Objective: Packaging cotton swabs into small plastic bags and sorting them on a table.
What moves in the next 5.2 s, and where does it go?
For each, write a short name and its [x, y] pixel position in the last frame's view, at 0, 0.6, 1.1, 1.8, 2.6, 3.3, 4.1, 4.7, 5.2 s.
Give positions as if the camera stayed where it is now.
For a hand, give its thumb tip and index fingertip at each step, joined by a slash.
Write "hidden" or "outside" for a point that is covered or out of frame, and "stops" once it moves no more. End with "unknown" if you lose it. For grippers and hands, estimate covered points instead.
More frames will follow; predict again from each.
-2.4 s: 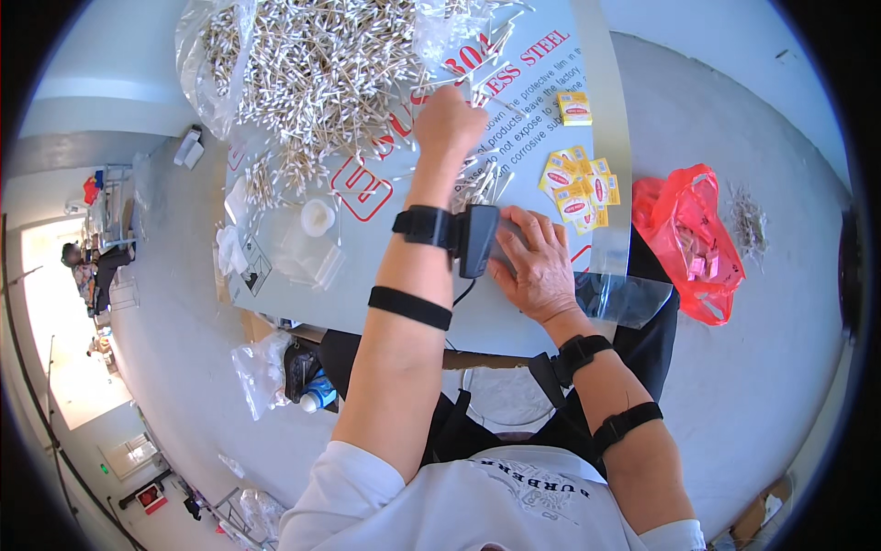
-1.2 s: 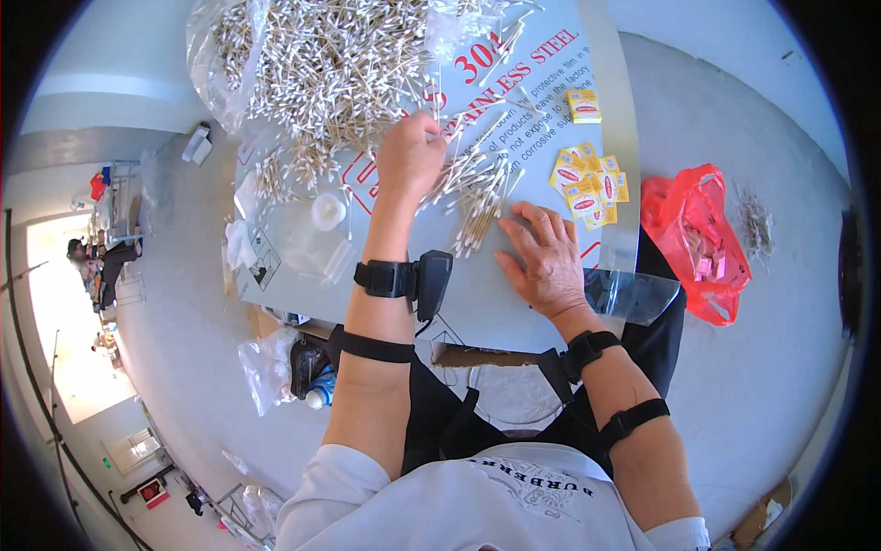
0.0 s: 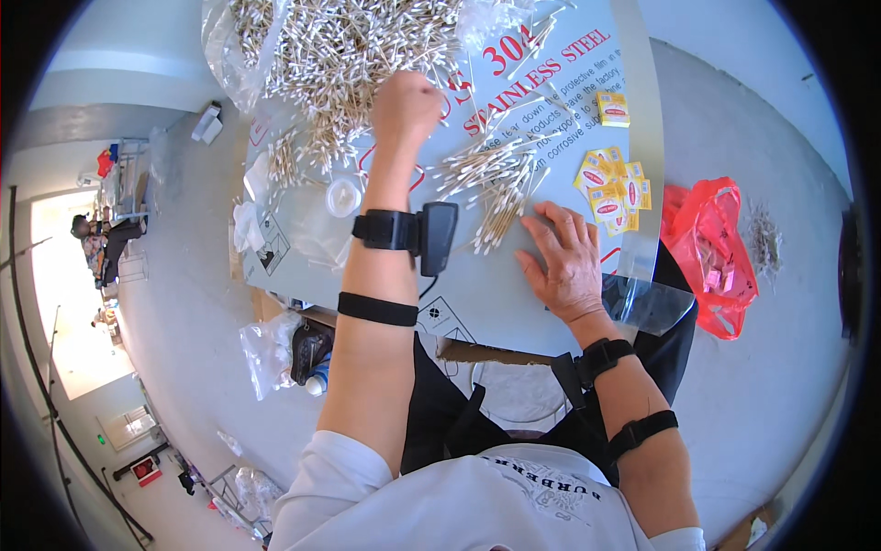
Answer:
white-tipped wooden cotton swab: [439, 88] [453, 105] [489, 339] hidden hidden hidden hidden hidden hidden
left hand: [440, 95]/[424, 96] [446, 94]/[449, 100] [488, 326]/[484, 326] [477, 138]/[475, 135] [490, 325]/[488, 316] [409, 137]/[397, 124] [416, 133]/[415, 123] [435, 128]/[434, 127] [419, 95]/[399, 97]

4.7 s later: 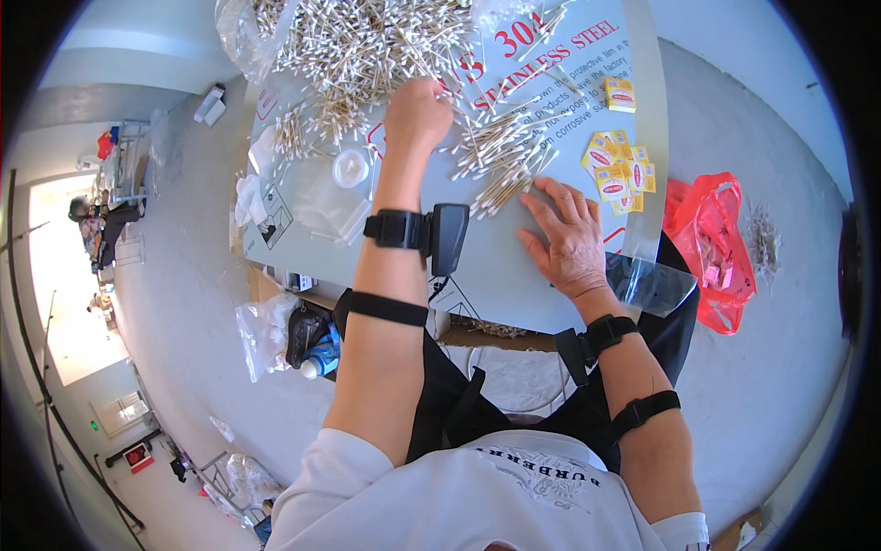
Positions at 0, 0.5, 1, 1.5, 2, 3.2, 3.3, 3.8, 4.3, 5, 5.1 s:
left hand: [448, 105]/[446, 105] [433, 73]/[412, 75] [432, 103]/[427, 105] [479, 138]/[478, 134] [414, 111]/[418, 104] [460, 128]/[454, 130] [478, 131]/[470, 132] [474, 187]/[474, 189] [462, 188]/[461, 186] [460, 229]/[458, 222] [462, 242]/[460, 237]

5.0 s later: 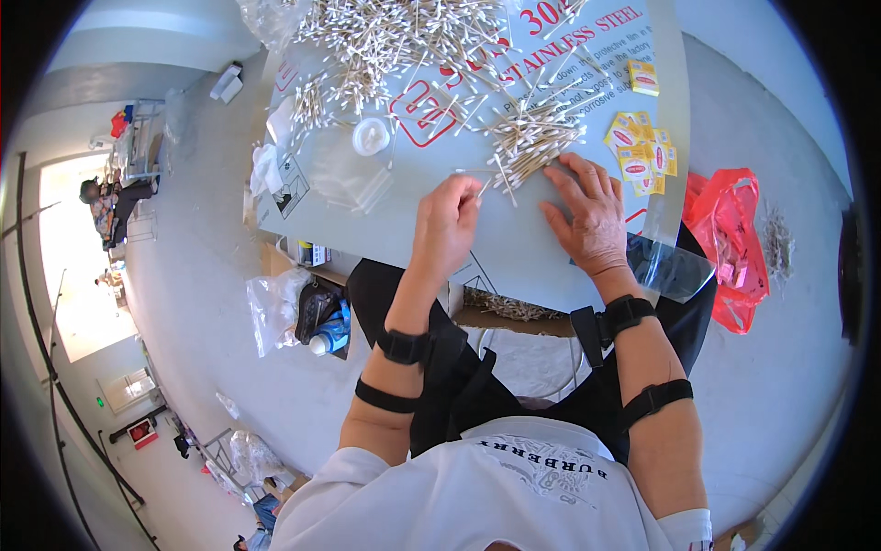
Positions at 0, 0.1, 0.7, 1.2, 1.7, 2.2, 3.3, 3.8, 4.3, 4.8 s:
left hand: [478, 201]/[476, 194] [479, 215]/[477, 209] [474, 213]/[467, 201] [455, 112]/[447, 94] [483, 60]/[454, 69] [472, 82]/[465, 89] [461, 54]/[467, 42] [467, 49]/[460, 43] [440, 61]/[455, 53] [457, 61]/[474, 56]

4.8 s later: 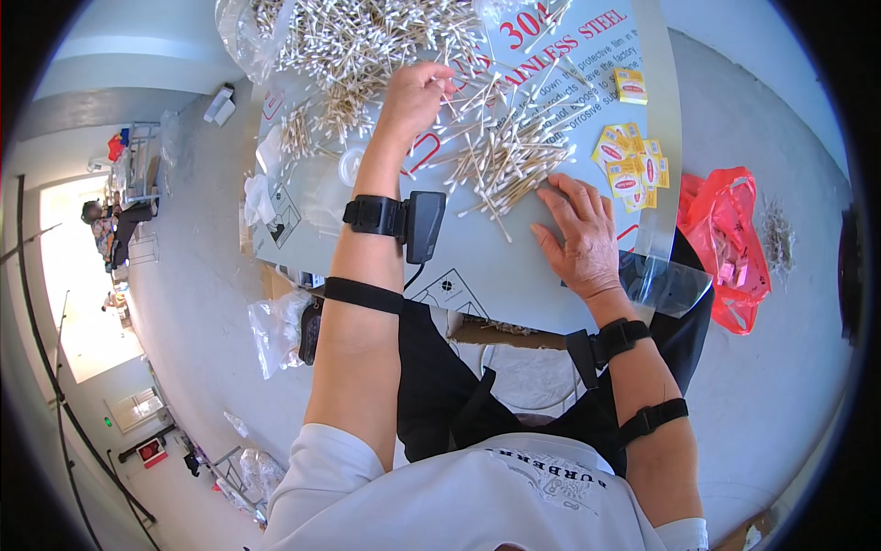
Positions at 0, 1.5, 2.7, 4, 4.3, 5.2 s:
left hand: [439, 82]/[456, 75] [418, 79]/[419, 79] [417, 63]/[416, 58] [432, 44]/[424, 50] [415, 73]/[415, 70] [438, 76]/[437, 78]

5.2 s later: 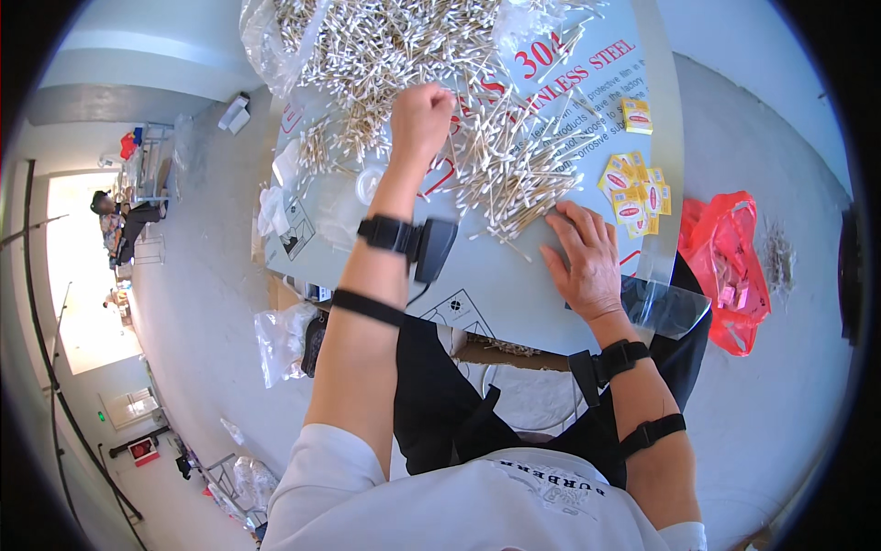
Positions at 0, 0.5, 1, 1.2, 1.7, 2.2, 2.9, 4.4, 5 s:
left hand: [451, 102]/[450, 104] [436, 80]/[428, 75] [412, 124]/[412, 121] [417, 92]/[419, 88] [422, 102]/[423, 98] [415, 97]/[418, 97] [438, 129]/[432, 127] [424, 131]/[423, 119] [421, 107]/[423, 106]

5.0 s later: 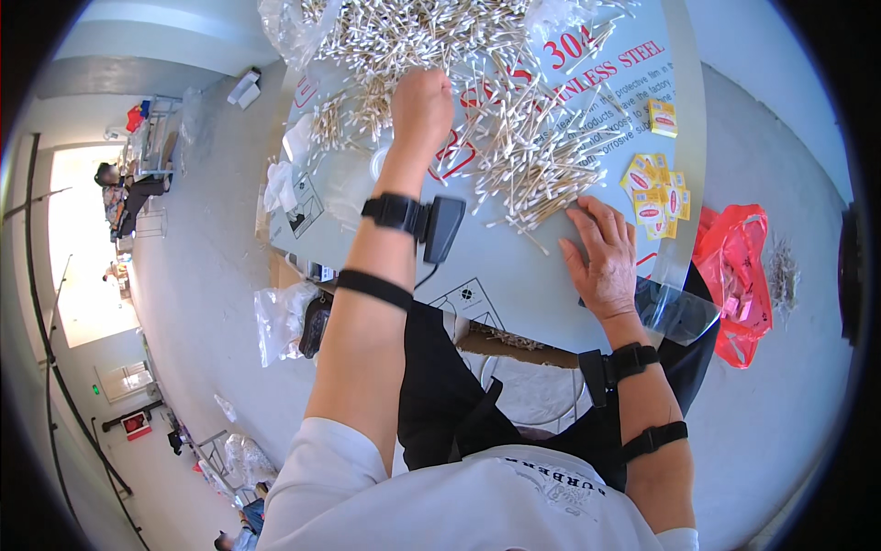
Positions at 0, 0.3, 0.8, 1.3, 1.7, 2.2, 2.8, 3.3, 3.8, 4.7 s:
left hand: [445, 89]/[446, 87] [458, 80]/[455, 79] [485, 226]/[489, 221] [433, 171]/[430, 173] [444, 180]/[444, 182] [495, 273]/[490, 272] [492, 136]/[489, 135] [444, 210]/[427, 189] [567, 153]/[564, 121] [596, 56]/[592, 44]

